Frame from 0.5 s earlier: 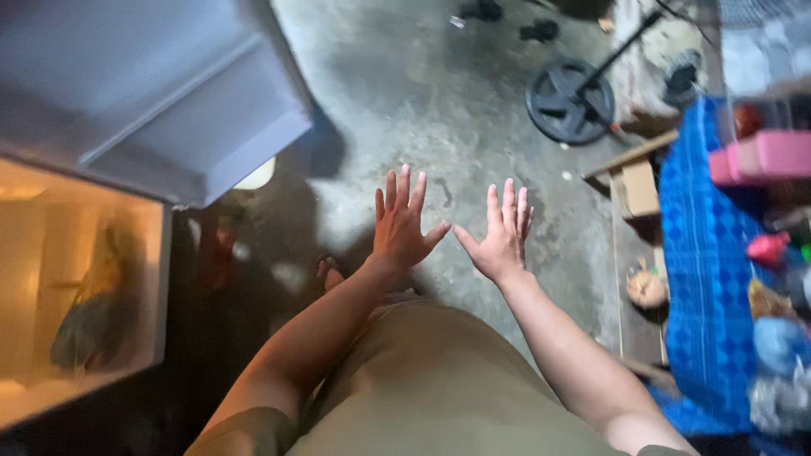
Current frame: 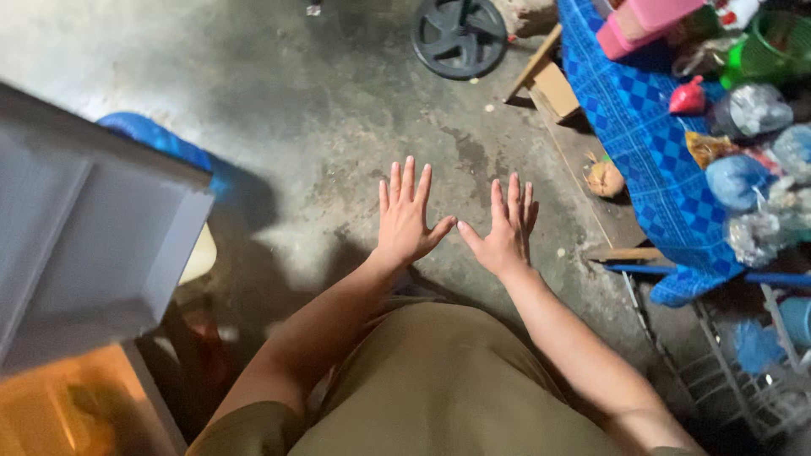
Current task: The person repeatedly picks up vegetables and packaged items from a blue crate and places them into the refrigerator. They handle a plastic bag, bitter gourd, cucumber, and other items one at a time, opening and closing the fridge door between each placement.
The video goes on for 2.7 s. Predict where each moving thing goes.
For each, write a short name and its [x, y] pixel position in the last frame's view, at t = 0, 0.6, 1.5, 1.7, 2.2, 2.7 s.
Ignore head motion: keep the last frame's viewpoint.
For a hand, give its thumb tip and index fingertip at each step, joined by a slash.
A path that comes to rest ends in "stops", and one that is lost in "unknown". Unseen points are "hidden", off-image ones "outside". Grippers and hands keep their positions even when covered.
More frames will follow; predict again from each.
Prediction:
small yellow-brown plastic food packet: [708, 148] [708, 148] [708, 148] [708, 148] [709, 181] [691, 187]
left hand: [453, 221]/[425, 166] [512, 204]/[516, 141] [642, 219]/[665, 173] [639, 208]/[665, 172] [640, 190]/[654, 163] [631, 188]/[633, 159]
right hand: [460, 226]/[496, 182] [515, 214]/[569, 190] [663, 238]/[713, 231] [669, 222]/[711, 218] [658, 202]/[680, 196] [651, 207]/[672, 201]

